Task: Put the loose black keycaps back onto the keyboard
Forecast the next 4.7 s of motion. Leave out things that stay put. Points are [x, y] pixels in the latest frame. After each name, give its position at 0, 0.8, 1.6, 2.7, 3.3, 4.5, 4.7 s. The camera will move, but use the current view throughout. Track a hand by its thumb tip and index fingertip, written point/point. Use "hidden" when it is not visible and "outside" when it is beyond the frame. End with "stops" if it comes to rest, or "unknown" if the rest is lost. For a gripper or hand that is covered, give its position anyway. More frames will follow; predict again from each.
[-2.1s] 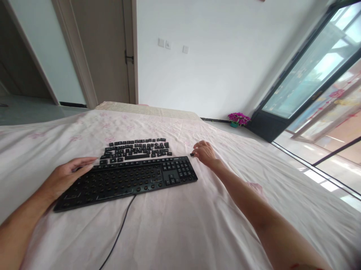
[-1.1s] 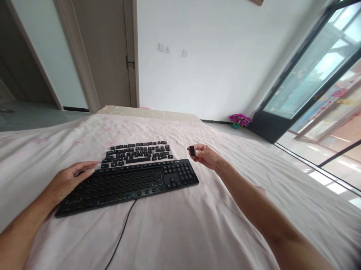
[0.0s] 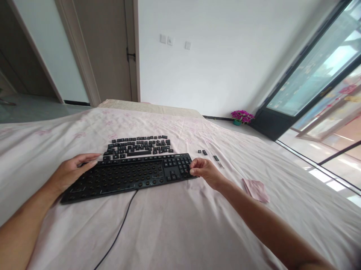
right hand: [189, 171]/[192, 168] [189, 175]/[190, 174] [187, 176]/[186, 179] [189, 178]/[185, 180] [205, 155]/[202, 154] [200, 151]/[199, 153] [198, 150]/[197, 151]

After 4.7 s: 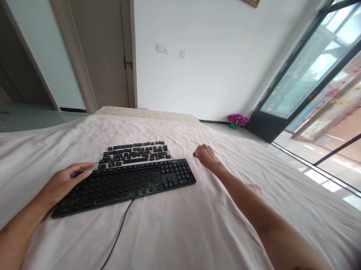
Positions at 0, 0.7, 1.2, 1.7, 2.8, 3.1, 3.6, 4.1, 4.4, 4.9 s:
small black keycap: [195, 154] [184, 160] [191, 175] [189, 177] hidden hidden hidden hidden hidden hidden
right hand: [195, 155]/[194, 155] [186, 161]/[181, 164] [192, 176]/[189, 175] [190, 180]/[188, 179] [191, 181]/[188, 180] [195, 183]/[188, 179] [201, 186]/[186, 180] [206, 159]/[203, 154] [204, 160]/[200, 156] [203, 160]/[201, 156]

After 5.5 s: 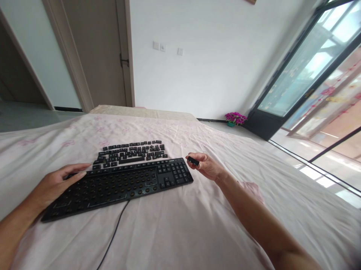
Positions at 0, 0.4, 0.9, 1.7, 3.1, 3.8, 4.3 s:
long black keycap: [193, 160] [184, 168] [190, 170] [189, 177] [188, 177] stops
right hand: [198, 166]/[188, 162] [181, 173]/[178, 165] [191, 173]/[188, 167] [192, 180]/[189, 176] [192, 181]/[187, 173] [191, 179]/[186, 173] [191, 179]/[185, 176]

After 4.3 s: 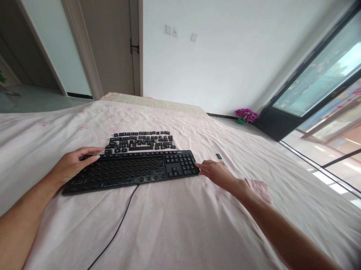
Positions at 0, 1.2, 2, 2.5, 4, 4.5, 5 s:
black keyboard: [135, 170] [135, 171] [132, 170] [136, 168] [148, 163] stops
left hand: [100, 156]/[101, 150] [88, 148]/[98, 146] [81, 145]/[93, 142] [71, 143]/[83, 134] [74, 137]/[77, 134] [79, 139]/[74, 132] [80, 139]/[71, 132]
right hand: [199, 172]/[194, 168] [213, 181]/[196, 164] [184, 179]/[181, 162] [182, 162]/[181, 152] [194, 146]/[194, 145] [134, 130]/[132, 132] [120, 129]/[118, 129]

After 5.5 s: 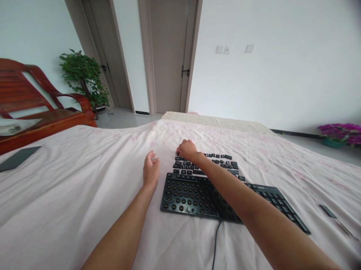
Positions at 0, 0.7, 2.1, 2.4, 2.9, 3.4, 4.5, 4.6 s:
small black keycap: [178, 154] [183, 153] [167, 179] hidden hidden hidden hidden hidden
left hand: [159, 158]/[153, 151] [159, 158]/[153, 151] [148, 154]/[158, 149] [152, 156]/[163, 150] [157, 159]/[166, 150] [156, 159]/[166, 150] [159, 156]/[168, 149] [159, 158]/[168, 150]
right hand: [180, 154]/[177, 153] [185, 154]/[183, 150] [168, 183]/[168, 182] [168, 182]/[168, 183] [168, 181]/[169, 185] stops

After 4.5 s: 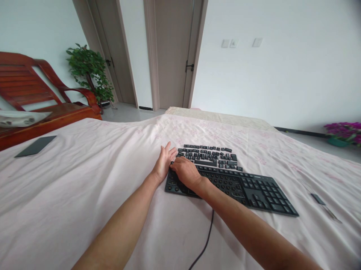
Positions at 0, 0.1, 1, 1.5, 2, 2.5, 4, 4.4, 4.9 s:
black keyboard: [225, 189] [225, 189] [225, 189] [228, 188] [236, 193] [233, 191] [222, 189] stops
left hand: [164, 145]/[172, 140] [165, 147]/[172, 141] [163, 147]/[171, 142] [165, 149]/[169, 144] [171, 151]/[174, 146] [166, 153]/[171, 149] [159, 146]/[161, 142] [162, 146]/[161, 143] [163, 146]/[162, 143]
right hand: [173, 168]/[173, 172] [173, 168]/[174, 172] [197, 157]/[186, 156] [267, 181]/[272, 175] [279, 185]/[283, 179] [279, 186]/[280, 178] [201, 147]/[200, 147] [186, 143]/[185, 143] [186, 144]/[185, 145]

